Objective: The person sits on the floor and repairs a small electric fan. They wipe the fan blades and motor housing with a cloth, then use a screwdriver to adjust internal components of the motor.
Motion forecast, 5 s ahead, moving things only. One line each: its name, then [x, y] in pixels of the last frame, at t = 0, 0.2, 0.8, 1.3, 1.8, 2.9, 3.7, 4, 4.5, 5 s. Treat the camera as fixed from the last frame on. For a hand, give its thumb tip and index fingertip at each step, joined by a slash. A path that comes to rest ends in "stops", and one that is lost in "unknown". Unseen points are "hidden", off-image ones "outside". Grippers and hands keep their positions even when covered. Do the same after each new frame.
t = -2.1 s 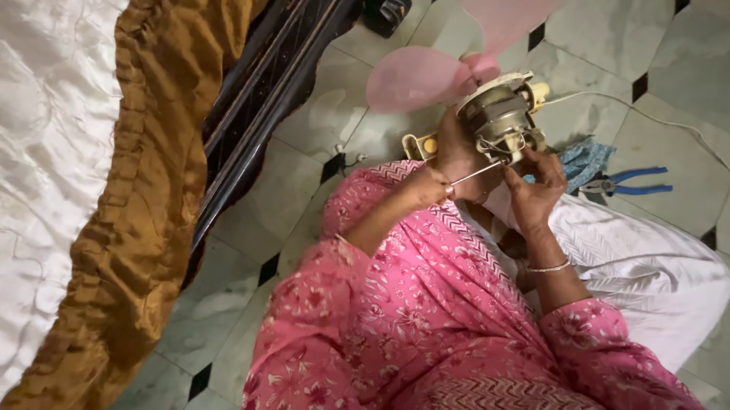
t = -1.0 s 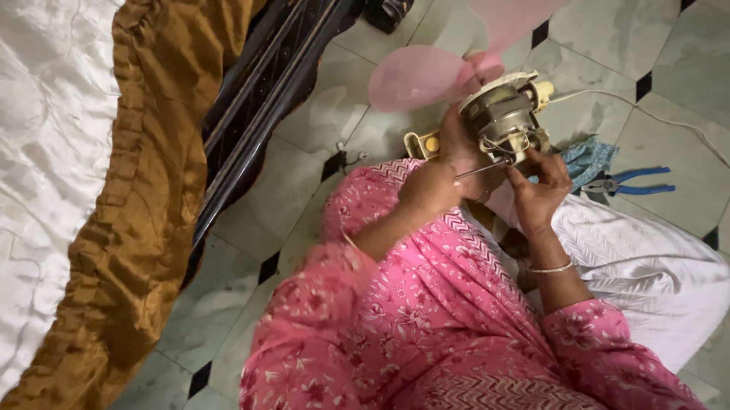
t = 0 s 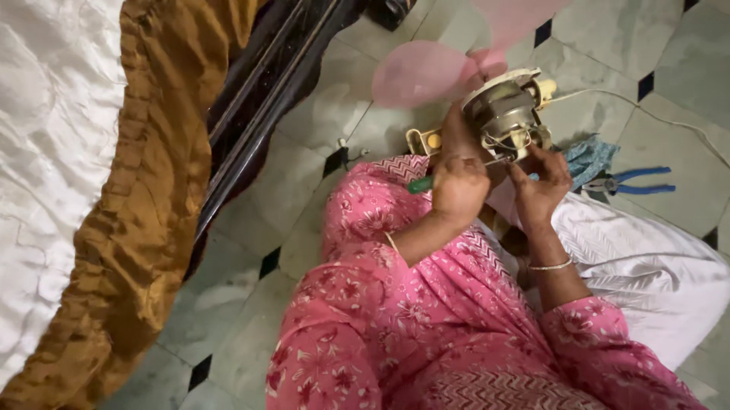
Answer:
left hand: [477, 181]/[469, 172] [463, 170]/[461, 172] [465, 175]/[461, 173] [437, 185]/[427, 194] [431, 192]/[438, 172] [456, 193]/[448, 186] [462, 169]/[458, 178] [464, 177]/[461, 161] [464, 183]/[462, 195] [472, 176]/[463, 177]
right hand: [512, 166]/[528, 151] [506, 169]/[526, 150] [483, 170]/[480, 172] [488, 173]/[483, 172] [516, 175]/[532, 179] [519, 171]/[517, 167] [516, 171]/[510, 167] [514, 167]/[505, 163] stops

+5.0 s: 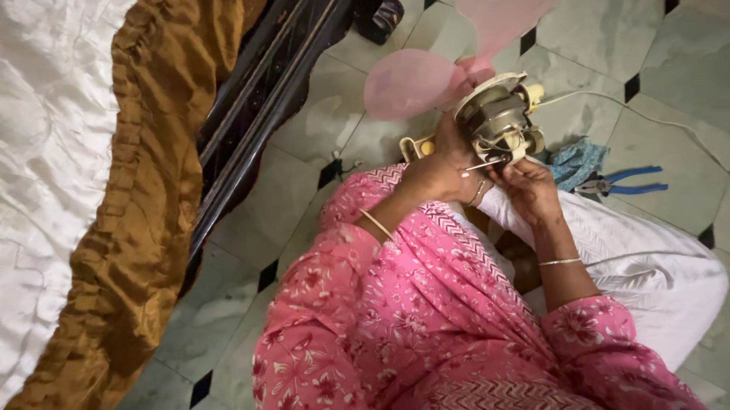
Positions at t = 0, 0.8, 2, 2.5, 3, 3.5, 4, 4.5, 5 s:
green-handled screwdriver: [454, 174] [451, 185] [442, 170] [439, 166] [445, 180] [454, 177] [450, 172] [461, 168] [454, 181]
left hand: [467, 175]/[458, 177] [463, 177]/[459, 190] [452, 169]/[448, 162] [414, 153]/[411, 182] [445, 196]/[417, 205] [440, 182]/[435, 184] [447, 174]/[442, 192] [450, 181]/[447, 171] [443, 180]/[444, 196]
right hand: [508, 167]/[499, 158] [508, 168]/[500, 161] [483, 159]/[489, 142] [486, 159]/[492, 143] [495, 167]/[497, 153] [514, 170]/[502, 162] [519, 167]/[514, 166] [518, 176]/[510, 168] [517, 178]/[506, 161]

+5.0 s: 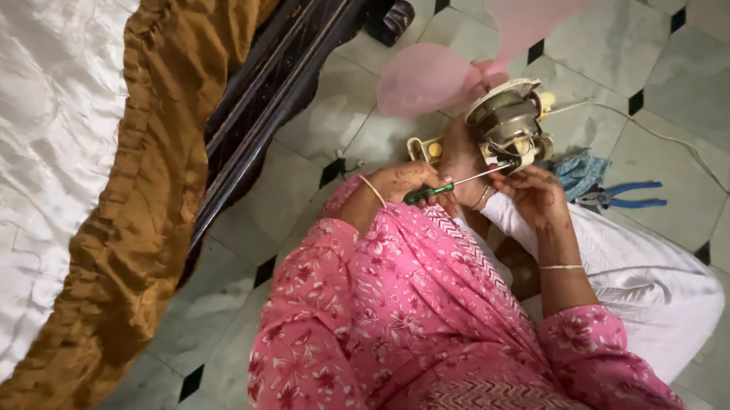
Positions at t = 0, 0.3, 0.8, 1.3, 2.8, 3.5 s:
green-handled screwdriver: [457, 183] [458, 181] [475, 196] [449, 165] [453, 179] [457, 179]
left hand: [446, 182]/[446, 198] [458, 185]/[450, 193] [468, 211]/[463, 203] [460, 167]/[456, 179] [450, 184]/[449, 181] [454, 181]/[440, 200]
right hand: [520, 183]/[510, 165] [517, 183]/[510, 172] [512, 182]/[501, 168] [521, 181]/[511, 176] [539, 156]/[508, 148] [530, 148]/[504, 141]

